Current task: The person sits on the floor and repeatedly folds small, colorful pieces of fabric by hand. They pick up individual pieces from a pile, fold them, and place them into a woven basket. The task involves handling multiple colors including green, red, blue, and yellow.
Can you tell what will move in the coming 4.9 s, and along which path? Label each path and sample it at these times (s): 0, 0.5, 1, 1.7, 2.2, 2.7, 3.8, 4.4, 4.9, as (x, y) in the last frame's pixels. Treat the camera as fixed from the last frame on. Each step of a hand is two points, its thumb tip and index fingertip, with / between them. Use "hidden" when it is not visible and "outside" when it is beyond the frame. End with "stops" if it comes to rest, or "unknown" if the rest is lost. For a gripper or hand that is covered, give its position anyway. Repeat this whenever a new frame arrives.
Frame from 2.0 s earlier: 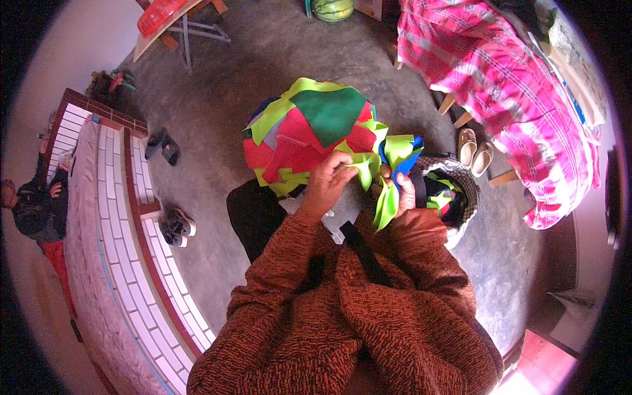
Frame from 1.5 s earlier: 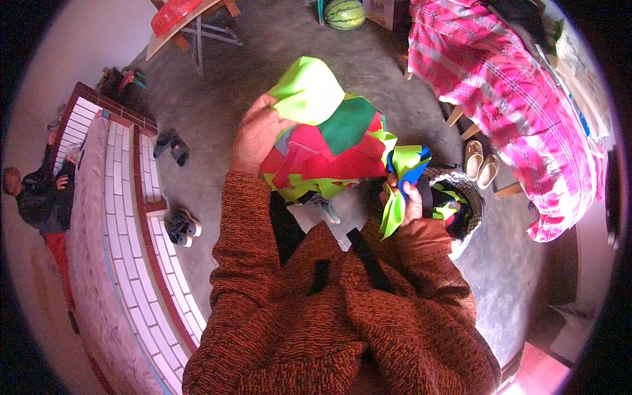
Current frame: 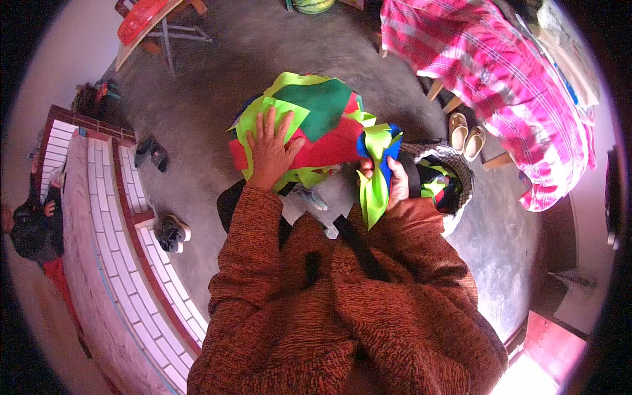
neon green fabric piece: (376, 141) (369, 144) (366, 143) (374, 152) (368, 176) (373, 174) (369, 177) (366, 182) (362, 175)
blue fabric piece: (391, 150) (381, 162) (375, 161) (392, 156) (390, 172) (394, 172) (384, 173) (387, 167) (390, 164)
left hand: (300, 138)/(288, 112) (332, 149)/(319, 127) (376, 182)/(359, 160) (380, 192)/(376, 181) (343, 167)/(333, 154) (356, 182)/(345, 151) (357, 179)/(355, 170) (354, 173)/(349, 167) (336, 164)/(333, 158)
right hand: (392, 159)/(370, 152) (394, 150)/(363, 147) (393, 150)/(363, 145) (394, 162)/(365, 148) (397, 157)/(365, 138) (401, 156)/(375, 135) (392, 152)/(367, 155) (382, 169)/(364, 156) (382, 178)/(360, 163)

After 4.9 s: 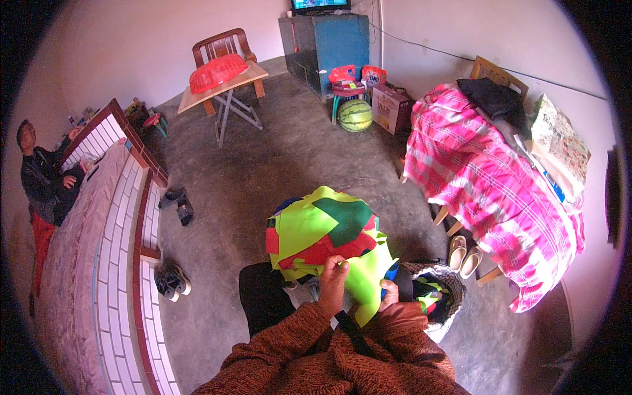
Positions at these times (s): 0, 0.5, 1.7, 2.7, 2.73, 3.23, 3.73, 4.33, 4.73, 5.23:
neon green fabric piece: (367, 277) (369, 276) (330, 240) stops
neon green fabric piece: hidden hidden (391, 292) (366, 299) (369, 296) (368, 297) (373, 287) (360, 298) (355, 283) (355, 278)
blue fabric piece: (391, 273) (395, 270) (403, 254) (385, 277) (386, 277) (382, 273) (385, 269) (379, 275) (380, 269) (390, 267)
left hand: (349, 265)/(348, 260) (354, 272)/(356, 262) (312, 242)/(308, 232) (368, 279)/(370, 267) (368, 279)/(369, 267) (367, 277)/(365, 271) (369, 278)/(370, 267) (367, 283)/(362, 269) (362, 278)/(359, 267) (358, 272)/(355, 263)
right hand: (382, 282)/(367, 269) (386, 277)/(373, 264) (406, 267)/(400, 269) (373, 286)/(368, 276) (375, 281)/(369, 274) (379, 272)/(368, 271) (380, 272)/(369, 269) (368, 282)/(369, 269) (375, 279)/(377, 266) (382, 275)/(384, 262)

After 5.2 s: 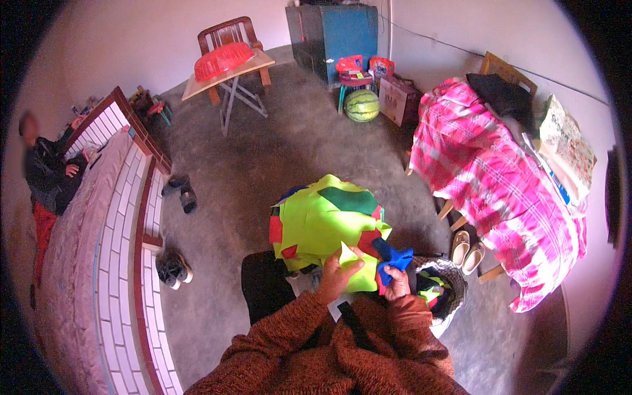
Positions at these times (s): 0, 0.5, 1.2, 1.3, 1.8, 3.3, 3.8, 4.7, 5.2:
neon green fabric piece: (359, 271) (337, 238) (341, 223) (341, 222) (349, 225) (338, 222) stops
blue fabric piece: (394, 261) (399, 259) (397, 256) (396, 257) (395, 258) (369, 250) (354, 206) (303, 195) (296, 197)
red fabric piece: (381, 285) (388, 278) (384, 279) (385, 279) (378, 282) (378, 288) (368, 268) stops
left hand: (362, 265)/(359, 255) (331, 228)/(330, 218) (337, 199)/(331, 183) (331, 196)/(323, 180) (337, 218)/(338, 205) (358, 240)/(363, 231) (349, 182)/(351, 176) (296, 202)/(285, 191) (320, 207)/(312, 194)
right hand: (386, 268)/(387, 255) (392, 265)/(390, 256) (388, 267)/(389, 257) (387, 266)/(388, 257) (384, 267)/(383, 257) (383, 265)/(373, 262) (380, 268)/(368, 261) stops

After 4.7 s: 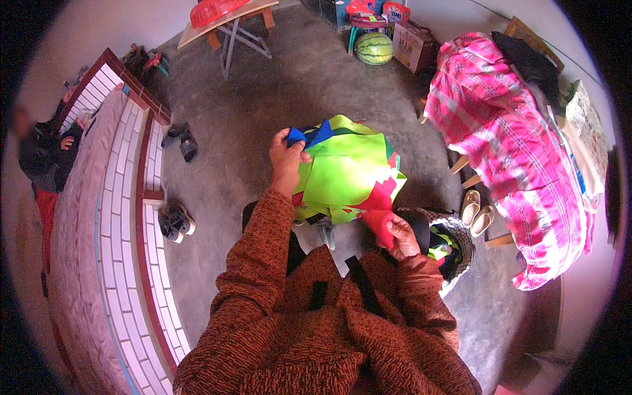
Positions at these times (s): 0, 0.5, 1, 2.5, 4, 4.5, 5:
blue fabric piece: (310, 135) (302, 138) (306, 136) (317, 133) (314, 150) stops
left hand: (302, 144)/(289, 132) (328, 149)/(320, 135) (323, 145)/(321, 135) (312, 138)/(310, 130) (377, 219)/(384, 218) (370, 212)/(369, 210) (371, 230)/(372, 203)
right hand: (388, 225)/(380, 214) (389, 224)/(380, 214) (393, 219)/(384, 211) (390, 223)/(382, 212) (401, 222)/(379, 211) (397, 218)/(385, 209) (405, 213)/(400, 202)

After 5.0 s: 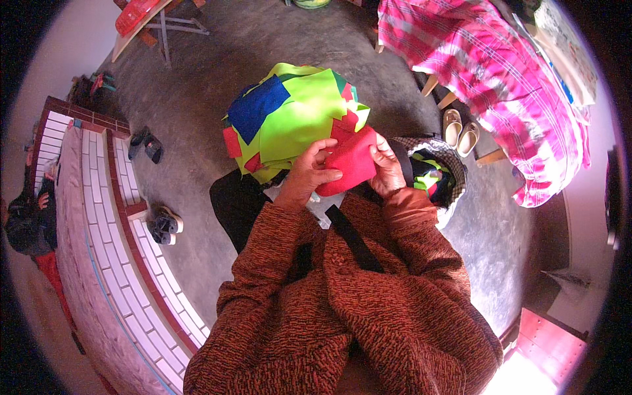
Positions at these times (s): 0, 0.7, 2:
red fabric piece: (349, 162) (327, 80) (289, 75)
left hand: (341, 173)/(336, 143) (322, 79)/(334, 58) (301, 102)/(291, 78)
right hand: (375, 146)/(366, 135) (371, 147)/(371, 124) (415, 154)/(407, 145)

